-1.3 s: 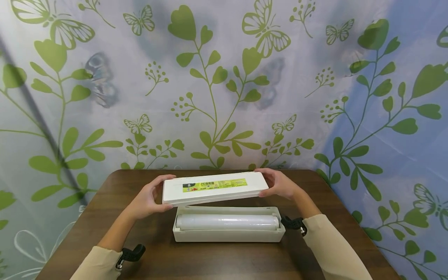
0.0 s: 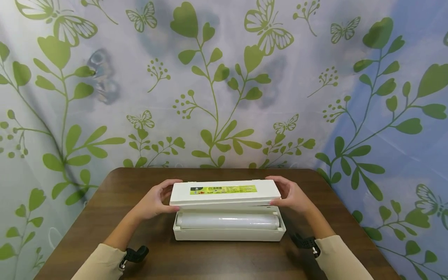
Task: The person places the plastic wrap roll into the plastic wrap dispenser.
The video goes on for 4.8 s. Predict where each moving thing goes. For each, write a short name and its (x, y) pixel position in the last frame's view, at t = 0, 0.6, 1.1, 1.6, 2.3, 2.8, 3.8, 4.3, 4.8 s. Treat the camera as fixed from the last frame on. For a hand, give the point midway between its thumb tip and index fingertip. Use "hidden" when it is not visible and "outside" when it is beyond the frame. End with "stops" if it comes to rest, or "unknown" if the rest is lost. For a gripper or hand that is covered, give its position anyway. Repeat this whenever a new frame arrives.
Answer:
white dispenser lid with green label: (225, 191) (226, 199) (228, 203) (228, 207) (229, 210) (230, 211) stops
left hand: (183, 195) (185, 203) (186, 206) (186, 209) (188, 213) (188, 215) stops
right hand: (271, 191) (274, 200) (275, 205) (275, 209) (276, 211) (277, 213) (278, 216) stops

